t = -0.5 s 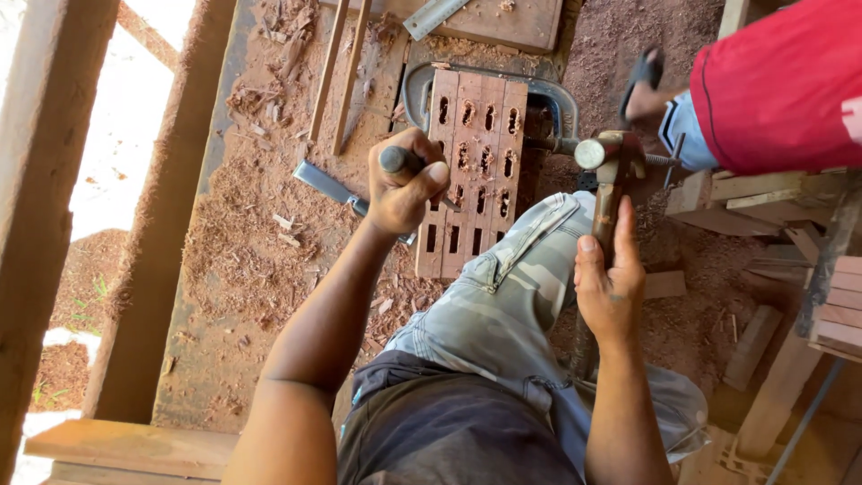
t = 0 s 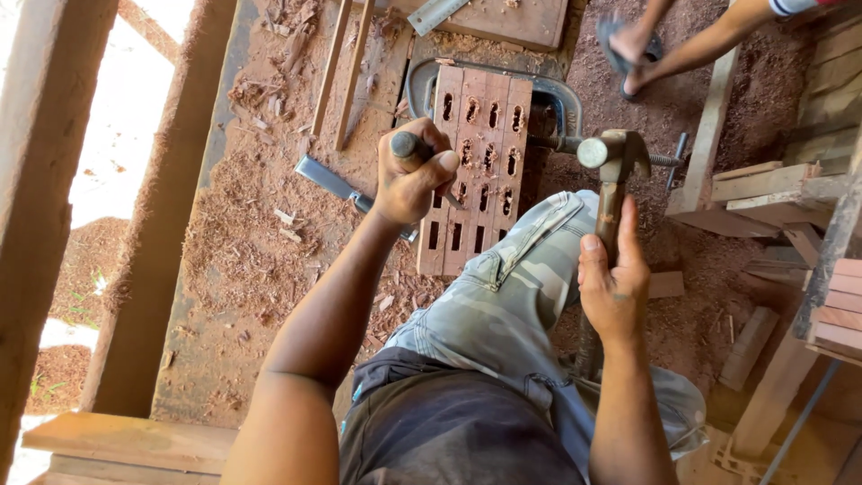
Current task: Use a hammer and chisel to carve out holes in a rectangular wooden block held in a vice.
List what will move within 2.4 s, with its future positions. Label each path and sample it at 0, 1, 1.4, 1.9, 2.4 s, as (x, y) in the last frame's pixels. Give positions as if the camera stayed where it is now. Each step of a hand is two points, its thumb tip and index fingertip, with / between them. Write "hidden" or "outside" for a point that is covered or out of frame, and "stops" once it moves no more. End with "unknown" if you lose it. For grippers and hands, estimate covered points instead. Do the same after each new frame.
claw hammer with wooden handle: (612, 191) (519, 187) (542, 202) (600, 209) (611, 209)
chisel with round wooden handle: (419, 158) hidden hidden (470, 305) (478, 132)
left hand: (454, 156)/(441, 168) (512, 169)/(523, 132) (519, 154)/(525, 121) (508, 330)/(491, 329) (524, 136)/(509, 104)
right hand: (592, 237)/(624, 194) (549, 256)/(553, 196) (559, 263)/(574, 209) (584, 260)/(613, 219) (592, 253)/(623, 212)

